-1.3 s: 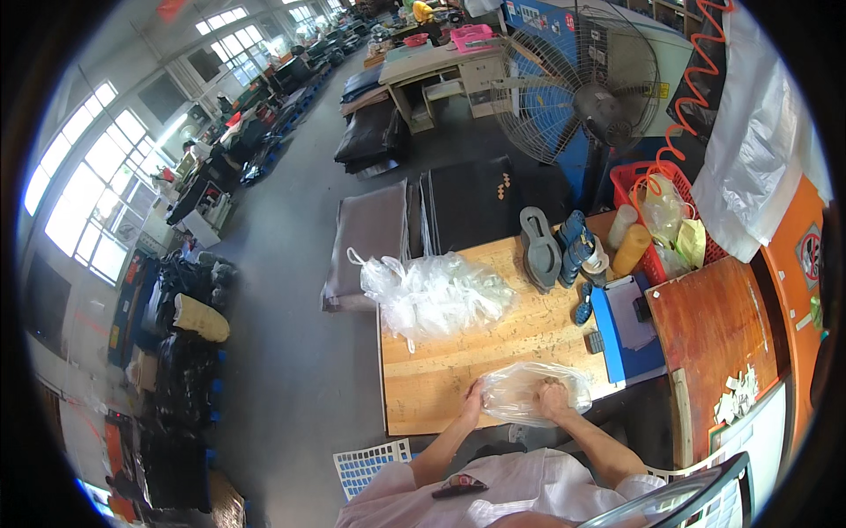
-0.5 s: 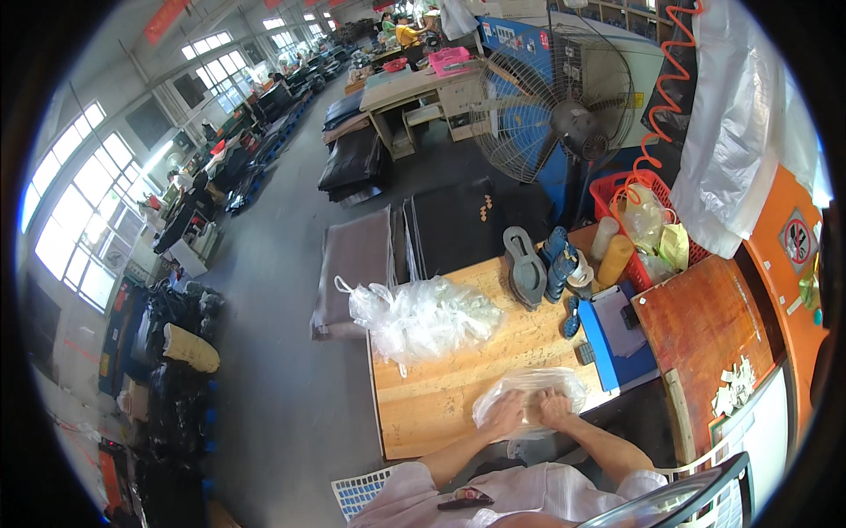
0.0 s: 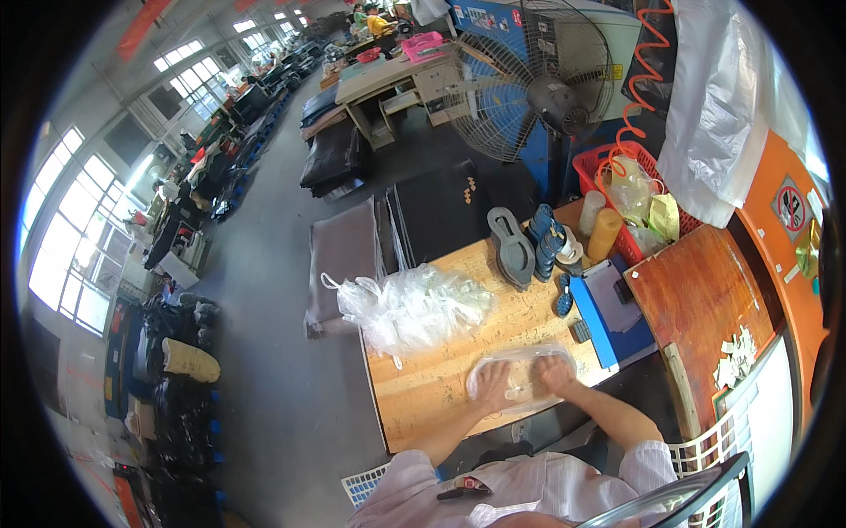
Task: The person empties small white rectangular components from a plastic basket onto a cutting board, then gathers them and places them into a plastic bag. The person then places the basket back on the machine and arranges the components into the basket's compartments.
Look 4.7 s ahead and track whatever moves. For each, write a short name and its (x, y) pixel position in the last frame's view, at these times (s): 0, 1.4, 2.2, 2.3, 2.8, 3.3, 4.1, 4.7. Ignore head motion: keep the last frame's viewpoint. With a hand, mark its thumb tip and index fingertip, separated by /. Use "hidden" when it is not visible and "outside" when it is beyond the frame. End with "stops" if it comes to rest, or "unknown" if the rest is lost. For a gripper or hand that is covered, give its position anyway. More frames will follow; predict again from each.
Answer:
bunch of small white rectangular pieces: (735, 359) (721, 361) (723, 345) (728, 341) (748, 337) (679, 324) (521, 378) (526, 381)
left hand: (514, 401)/(507, 365) (509, 410)/(513, 390) (513, 409)/(516, 390) (514, 409)/(517, 389) (515, 412)/(519, 389) (519, 414)/(520, 391) (521, 421)/(522, 402) (540, 409)/(541, 391)
right hand: (541, 375)/(539, 363) (717, 342)/(736, 335) (717, 350)/(728, 335) (722, 344)/(729, 333) (750, 331)/(751, 325) (682, 320)/(681, 300) (526, 390)/(525, 373) (719, 347)/(736, 337)

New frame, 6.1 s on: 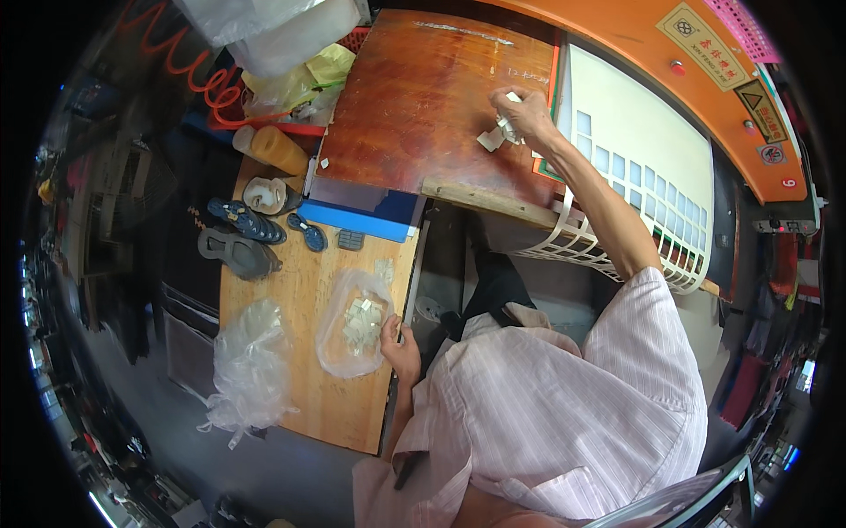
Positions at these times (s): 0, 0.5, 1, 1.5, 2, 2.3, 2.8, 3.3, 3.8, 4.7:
left hand: (403, 325)/(396, 316) (417, 337)/(410, 330) (413, 330)/(408, 322) (465, 166)/(454, 136) (500, 149)/(494, 129) (515, 146)/(509, 116) (505, 141)/(505, 135) (465, 104)/(479, 106) (443, 102)/(456, 105) (433, 134)/(452, 137)
right hand: (490, 94)/(490, 101) (346, 321)/(349, 318) (406, 242)/(404, 239) (545, 118)/(544, 116) (535, 137)/(539, 134) (529, 159)/(527, 139) (513, 151)/(519, 140) (483, 115)/(478, 124) (518, 159)/(521, 155) (492, 155)/(487, 127)

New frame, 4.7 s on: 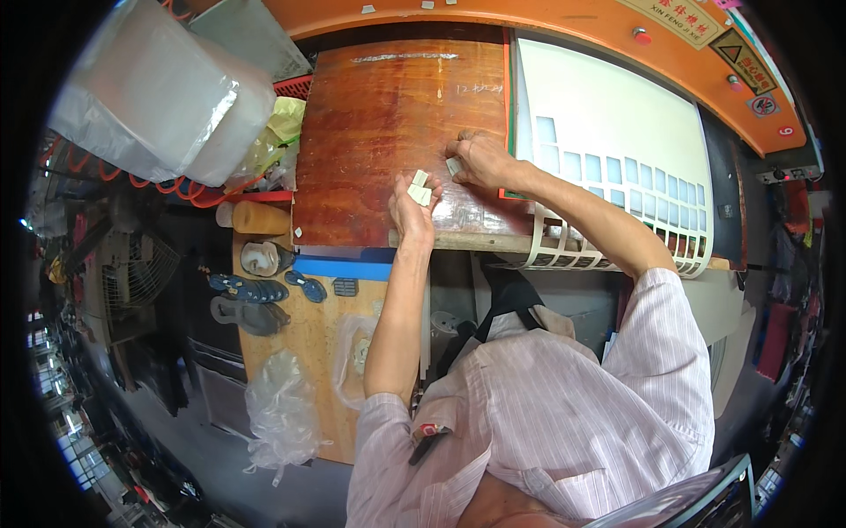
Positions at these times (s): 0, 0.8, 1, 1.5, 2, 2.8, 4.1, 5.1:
clear plastic bag: (353, 359) (353, 359) (353, 359) (353, 359) (353, 359) (362, 364) (341, 400) (353, 426)
bunch of small white rectangular pieces: (361, 355) (361, 355) (361, 355) (361, 355) (361, 355) (361, 355) (353, 371) hidden
left hand: (397, 175)/(417, 171) (396, 170)/(415, 158) (388, 172)/(414, 164) (394, 176)/(425, 169) (397, 173)/(424, 160) (350, 355)/(354, 347) (343, 427)/(338, 423) (363, 391)/(345, 377)
right hand: (461, 181)/(450, 153) (446, 158)/(445, 146) (456, 177)/(468, 157) (460, 166)/(461, 153) (439, 182)/(443, 177) (395, 327)/(402, 309) (368, 319)/(363, 314) (367, 405)/(358, 399)

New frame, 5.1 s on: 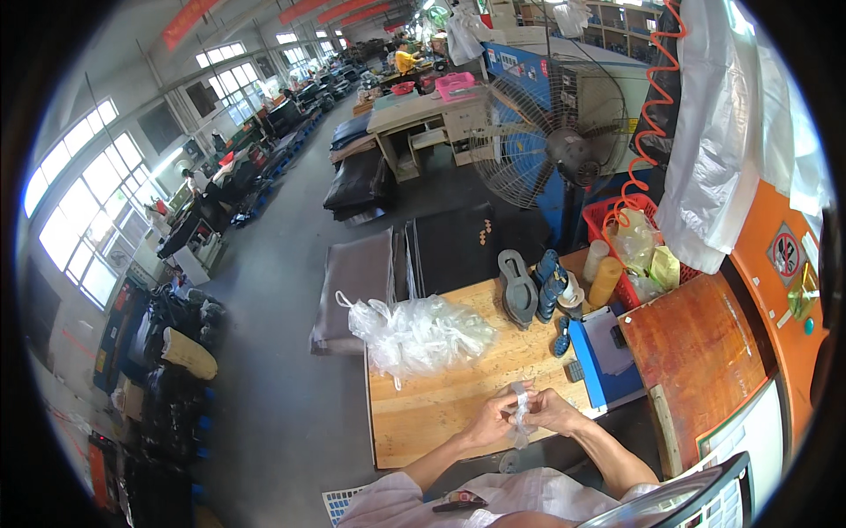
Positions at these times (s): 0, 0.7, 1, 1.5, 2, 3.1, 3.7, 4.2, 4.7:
clear plastic bag: (520, 416) (527, 419) (530, 418) (535, 417) (536, 414) (533, 415) (504, 408) (455, 316) (447, 321)
left hand: (523, 415)/(534, 396) (510, 442)/(507, 448) (489, 426)/(495, 428) (537, 418)/(545, 406) (501, 428)/(502, 431) (482, 423)/(487, 427) (497, 400)/(500, 399) (454, 308)/(448, 309) (448, 344)/(442, 339)
right hand: (514, 421)/(511, 412) (568, 383)/(564, 386) (569, 392)/(565, 393) (544, 415)/(538, 412) (554, 404)/(555, 407) (566, 407)/(563, 411) (544, 427)/(542, 415) (570, 447)/(567, 449) (581, 470)/(580, 468)

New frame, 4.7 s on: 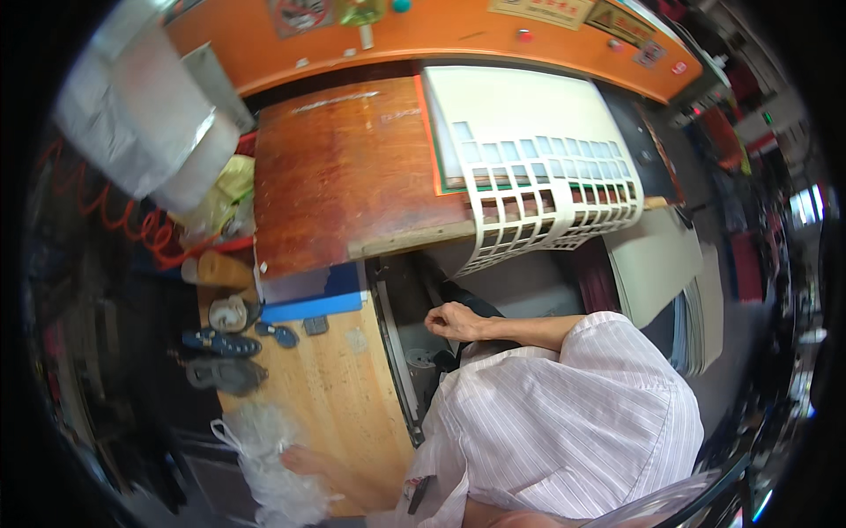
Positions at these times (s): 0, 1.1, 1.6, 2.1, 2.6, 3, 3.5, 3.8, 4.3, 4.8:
cream sheet with grid of cutouts: (531, 148) (541, 153) (537, 145) (522, 159) (522, 160) (524, 157) (527, 145) (524, 139) (515, 128) (534, 147)
small dark metal cutting die: hidden (635, 159) (635, 159) (635, 159) (632, 151) (567, 120) (487, 143) (479, 151) (466, 132) (471, 124)
left hand: (288, 439)/(284, 442) (429, 219)/(428, 225) (437, 207)/(428, 213) (496, 229)/(485, 217) (488, 227)/(478, 222) (501, 222)/(493, 216) (517, 221)/(510, 217) (522, 220)/(515, 217) (503, 199)/(497, 195) (502, 188)/(494, 187)
right hand: (433, 327)/(430, 325) (624, 199)/(623, 212) (619, 187)/(620, 202) (634, 171)/(638, 174) (626, 156)/(636, 145) (571, 128)/(561, 116) (493, 159)/(484, 129) (486, 167)/(475, 136) (471, 147)/(464, 117) (521, 143)/(523, 123)

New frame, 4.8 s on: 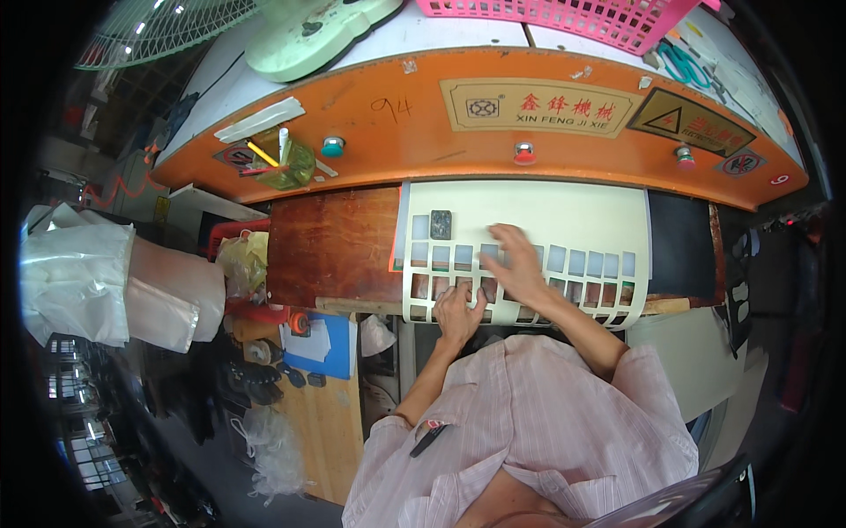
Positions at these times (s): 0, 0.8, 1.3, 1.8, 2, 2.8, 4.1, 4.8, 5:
cream sheet with grid of cutouts: (529, 244) (539, 280) (539, 289) (534, 283) (528, 280) (515, 260) (546, 287) (531, 294) (532, 310)
small dark metal cutting die: (440, 224) (440, 224) (440, 224) (440, 224) (440, 224) (465, 243) hidden (454, 369) (454, 369)
reddish-brown wooden sliding board: (333, 244) (332, 259) (330, 255) (331, 264) (332, 262) (346, 244) (331, 254) (332, 264) (331, 273)
left hand: (479, 292)/(471, 291) (482, 280)/(473, 282) (482, 280)/(473, 282) (481, 290)/(472, 292) (477, 305)/(468, 309) (480, 325)/(471, 320) (482, 284)/(472, 284) (481, 306)/(472, 306) (475, 333)/(467, 334)
right hand: (487, 254)/(494, 230) (724, 265)/(715, 266) (671, 287)/(665, 290) (520, 283)/(524, 279) (472, 276)/(485, 249) (463, 277)/(463, 243) (633, 326)/(633, 323) (519, 295)/(533, 278) (473, 300)/(495, 262)

